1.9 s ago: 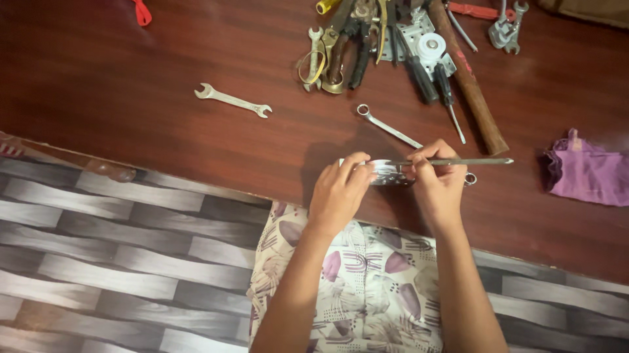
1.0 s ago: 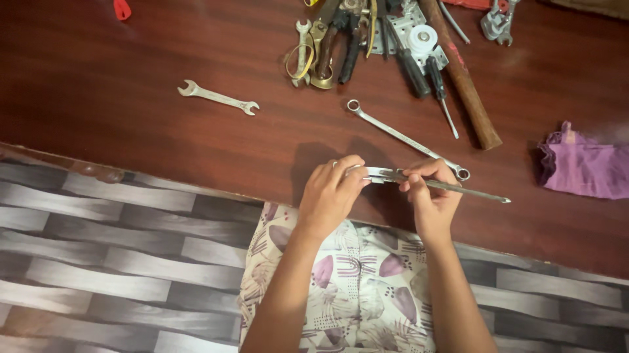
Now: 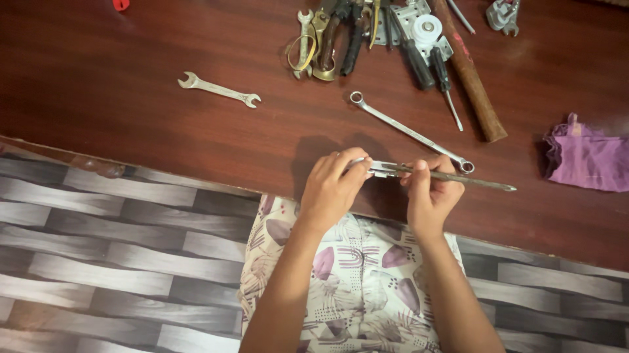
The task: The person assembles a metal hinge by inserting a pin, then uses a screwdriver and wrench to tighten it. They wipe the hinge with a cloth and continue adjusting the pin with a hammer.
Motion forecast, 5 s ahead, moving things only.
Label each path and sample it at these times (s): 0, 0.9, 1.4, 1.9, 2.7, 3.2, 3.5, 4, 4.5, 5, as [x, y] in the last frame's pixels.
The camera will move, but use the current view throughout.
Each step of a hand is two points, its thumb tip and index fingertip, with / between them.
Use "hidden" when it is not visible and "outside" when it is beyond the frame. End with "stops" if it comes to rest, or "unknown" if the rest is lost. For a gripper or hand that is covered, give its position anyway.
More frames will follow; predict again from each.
long thin metal pin: [453, 178] [455, 173] [457, 172] [457, 173] [453, 174] [449, 177] [452, 176] [455, 183] [452, 191] [452, 195]
right hand: [423, 162]/[418, 174] [421, 158]/[417, 167] [420, 158]/[418, 167] [421, 157]/[417, 167] [420, 159]/[418, 168] [418, 161]/[416, 169] [421, 158]/[419, 166] [423, 164]/[423, 171] [419, 173]/[420, 173] [418, 175]/[418, 176]

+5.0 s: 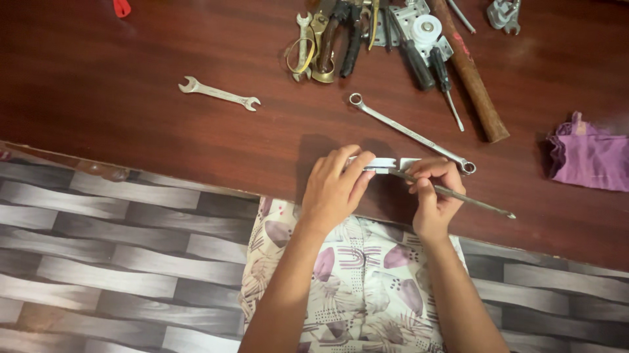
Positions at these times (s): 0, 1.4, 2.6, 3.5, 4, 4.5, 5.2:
long thin metal pin: [456, 195] [425, 179] [420, 193] [413, 191] [412, 192] [417, 190] [411, 193]
left hand: [372, 173]/[369, 156] [367, 167]/[368, 150] [355, 162]/[361, 151] [360, 173]/[360, 151] [356, 169]/[361, 151] [354, 159]/[357, 150] [353, 151]/[354, 155]
right hand: [421, 175]/[421, 176] [395, 168]/[393, 157] [386, 180]/[383, 171] [384, 183]/[381, 171] [384, 183]/[381, 170] [386, 183]/[382, 172] [378, 186]/[375, 172]

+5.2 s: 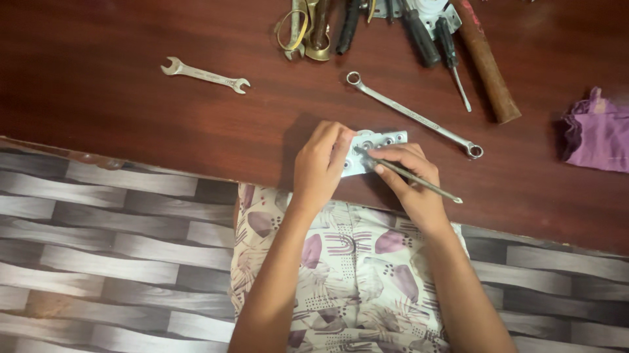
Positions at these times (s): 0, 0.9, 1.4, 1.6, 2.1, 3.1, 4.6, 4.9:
silver metal hinge plate with roller: [367, 153] [370, 150] [369, 151] [367, 153] [370, 151] [367, 144] [362, 131] [362, 132]
long thin metal pin: [411, 176] [429, 169] [422, 164] [425, 160] [454, 118] [468, 144] [441, 143] [445, 134]
left hand: [349, 132]/[350, 137] [363, 150]/[365, 124] [363, 153]/[366, 129] [361, 155]/[364, 130] [363, 149]/[359, 127] [363, 146]/[355, 123] [351, 142]/[344, 116] [353, 143]/[349, 117]
right hand: [376, 169]/[372, 155] [390, 154]/[389, 142] [387, 151]/[385, 142] [383, 149]/[383, 139] [396, 141]/[396, 138] [419, 142]/[413, 149] [433, 153]/[417, 136] [414, 140]/[412, 133]

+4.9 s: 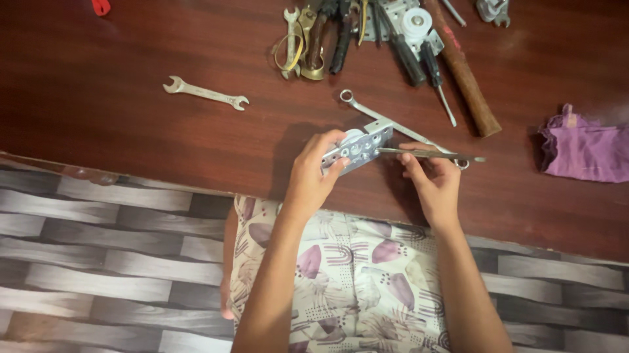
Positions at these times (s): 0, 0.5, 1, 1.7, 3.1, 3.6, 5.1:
silver metal hinge plate with roller: [356, 149] [359, 165] [367, 171] [364, 171] [369, 143] [367, 149] [360, 151]
long thin metal pin: [432, 155] [450, 173] [456, 165] [446, 160] [441, 97] stops
small black-handled screwdriver: [437, 84] [437, 84] [437, 84] [437, 84] [446, 88] [432, 98] [398, 121]
left hand: [347, 160]/[343, 136] [352, 166]/[351, 145] [351, 165]/[358, 147] [383, 191]/[352, 153] [378, 164]/[350, 132] [377, 171]/[353, 131] [367, 174]/[358, 130]
right hand: [405, 156]/[403, 150] [406, 160]/[409, 154] [405, 160]/[406, 156] [405, 166]/[407, 163] [440, 81]/[447, 70] [417, 105]/[420, 95] [387, 131]/[390, 124]

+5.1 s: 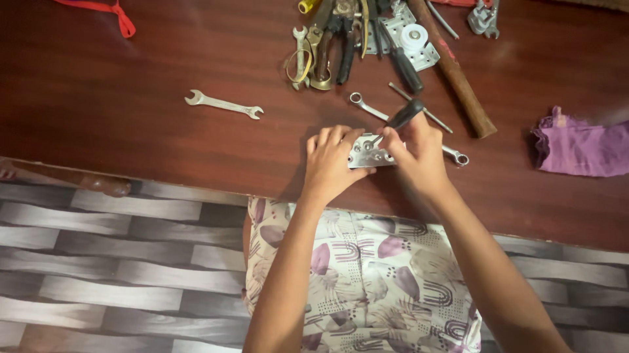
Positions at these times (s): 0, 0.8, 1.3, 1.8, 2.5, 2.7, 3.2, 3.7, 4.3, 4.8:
small black-handled screwdriver: [396, 123] [371, 126] [363, 135] [382, 135] [382, 133] [381, 131] [381, 142] [380, 144] [376, 140] [375, 139]
wooden-handled hammer: [446, 59] [446, 59] [457, 41] [554, 142] outside [586, 179] [564, 180] [516, 185] [524, 194] [561, 174]
left hand: [371, 173]/[360, 132] [396, 109]/[386, 119] [390, 118]/[377, 136] [403, 121]/[388, 139] [408, 124]/[384, 138] [408, 124]/[379, 139] [399, 133]/[385, 145] [395, 136]/[392, 141] [394, 130]/[382, 148] [394, 130]/[379, 149]
right hand: [387, 132]/[390, 125] [423, 109]/[426, 93] [455, 59]/[448, 79] [513, 161]/[506, 139] outside [500, 175]/[496, 185] [482, 170]/[478, 175] [453, 181]/[457, 192] [469, 204]/[461, 195] [489, 177]/[479, 191]

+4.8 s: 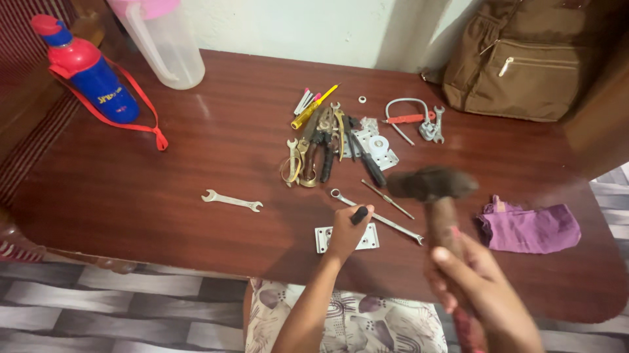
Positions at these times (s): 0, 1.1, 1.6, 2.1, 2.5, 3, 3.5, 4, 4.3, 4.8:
small black-handled screwdriver: [356, 218] [356, 214] [350, 213] [358, 220] [358, 221] [360, 222] [356, 223] [348, 224] [366, 230] [370, 225]
wooden-handled hammer: [450, 253] [431, 271] [421, 294] [421, 268] [417, 267] [416, 265] [409, 265] [397, 264] [394, 274] [474, 240]
left hand: [371, 209]/[361, 224] [371, 209]/[365, 219] [366, 205]/[360, 220] [376, 212]/[375, 218] [374, 214]/[370, 223] [373, 215]/[366, 227] [369, 219]/[366, 228] [365, 216]/[364, 222] [374, 231]/[373, 231] [384, 221]/[385, 217]
right hand: [436, 249]/[433, 260] [412, 263]/[413, 266] [409, 285]/[409, 295] [407, 250]/[404, 260] [400, 255]/[399, 265] [402, 256]/[402, 262] [399, 257]/[399, 268] [388, 255]/[381, 263] [386, 261]/[385, 266] [468, 241]/[446, 207]

